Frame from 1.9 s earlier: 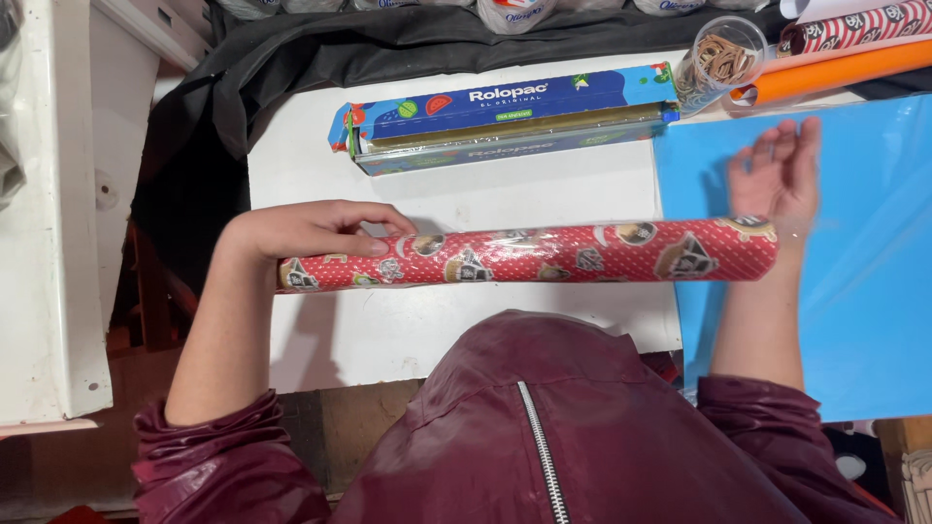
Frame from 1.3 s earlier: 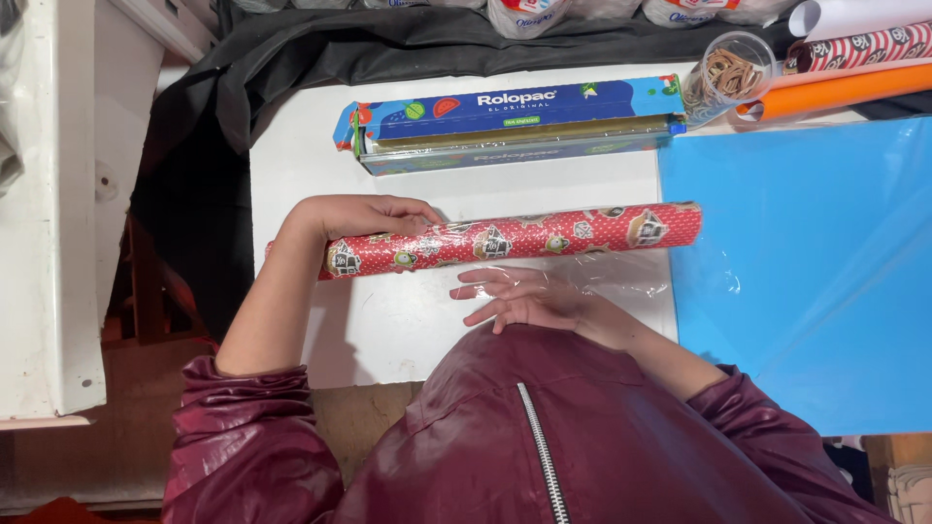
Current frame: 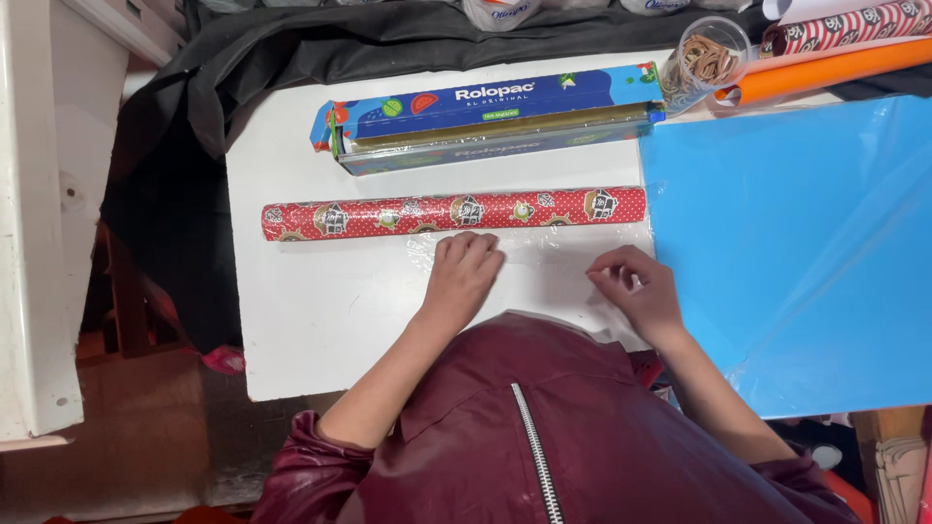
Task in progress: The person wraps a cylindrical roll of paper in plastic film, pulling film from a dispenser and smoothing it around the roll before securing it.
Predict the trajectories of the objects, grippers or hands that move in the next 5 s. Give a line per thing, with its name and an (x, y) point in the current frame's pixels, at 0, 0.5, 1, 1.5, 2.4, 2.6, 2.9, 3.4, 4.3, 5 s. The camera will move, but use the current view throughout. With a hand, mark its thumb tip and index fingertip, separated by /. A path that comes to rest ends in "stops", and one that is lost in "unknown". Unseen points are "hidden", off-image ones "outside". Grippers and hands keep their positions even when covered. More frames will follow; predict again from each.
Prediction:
red patterned wrapping paper roll: (454, 214) (454, 217) (455, 212) (455, 213) (449, 229) (449, 228) (446, 225) (444, 225) (444, 229) (449, 231)
clear plastic film sheet: (532, 262) (524, 252) (528, 236) (530, 222) hidden hidden hidden hidden hidden hidden
left hand: (494, 256)/(495, 257) (518, 274)/(505, 237) (498, 233)/(489, 230) (499, 226)/(489, 222) (494, 227)/(481, 227) (493, 227)/(479, 224) (463, 245)/(445, 237) (437, 257)/(410, 247) (408, 219)/(401, 227) (486, 243)/(486, 207)
right hand: (588, 271)/(591, 264) (549, 245)/(550, 242) (550, 254)/(564, 209) (611, 223)/(614, 222) (616, 201)/(622, 206) (615, 194)/(621, 200) (614, 189)/(620, 196) (616, 189)/(619, 195) (612, 189)/(618, 195) (607, 189)/(612, 186)

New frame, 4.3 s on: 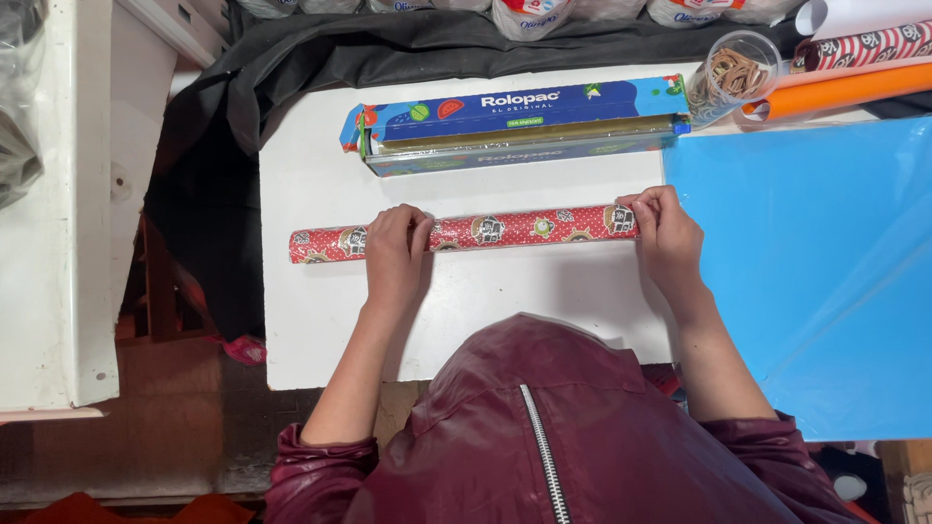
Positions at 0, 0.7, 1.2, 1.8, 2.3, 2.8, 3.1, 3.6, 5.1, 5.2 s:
red patterned wrapping paper roll: (466, 233) (471, 235) (470, 236) (468, 234) (467, 236) (467, 237) (467, 237) (468, 237) (483, 226) (486, 240)
left hand: (432, 221)/(425, 228) (507, 248)/(509, 213) (508, 247)/(509, 213) (505, 246)/(507, 212) (505, 247)/(507, 214) (505, 249)/(506, 215) (505, 249)/(506, 214) (506, 248)/(507, 214) (501, 240)/(507, 199) (510, 250)/(518, 201)
right hand: (636, 200)/(642, 206) (630, 200)/(636, 197) (655, 185)/(659, 178) (683, 217)/(686, 210) (660, 223)/(663, 210) (684, 191)/(671, 197) (653, 202)/(649, 191) (661, 206)/(664, 198) (657, 228)/(667, 209) (670, 220)/(679, 214)

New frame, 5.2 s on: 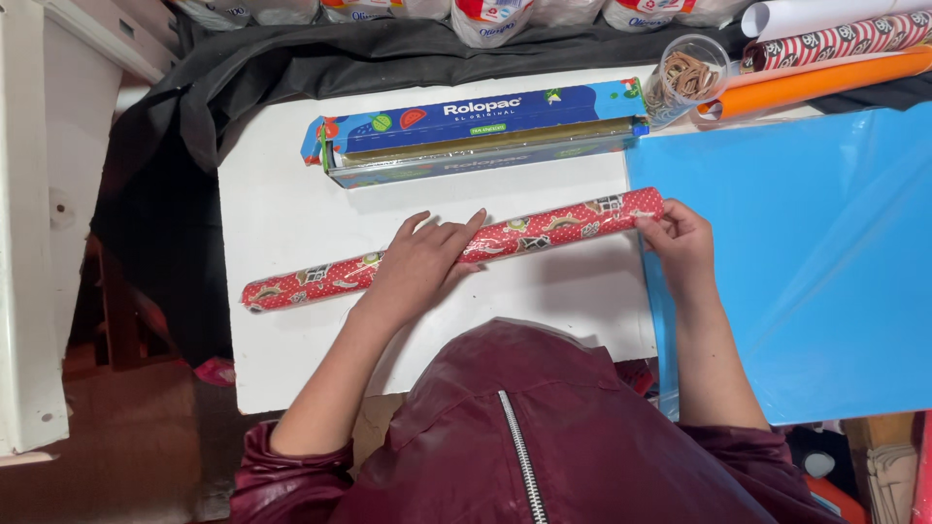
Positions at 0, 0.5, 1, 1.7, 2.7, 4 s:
red patterned wrapping paper roll: (454, 250) (463, 250) (467, 267) (464, 267) (571, 231) (687, 373)
left hand: (478, 260)/(482, 211) (452, 282)/(447, 247) (452, 324)/(462, 290) (447, 321)/(461, 294) (437, 356)/(436, 298) (395, 395)/(381, 355)
right hand: (633, 222)/(641, 216) (671, 181)/(654, 178) (679, 172)/(650, 177) (660, 158)/(652, 163) (653, 167)/(633, 192) outside

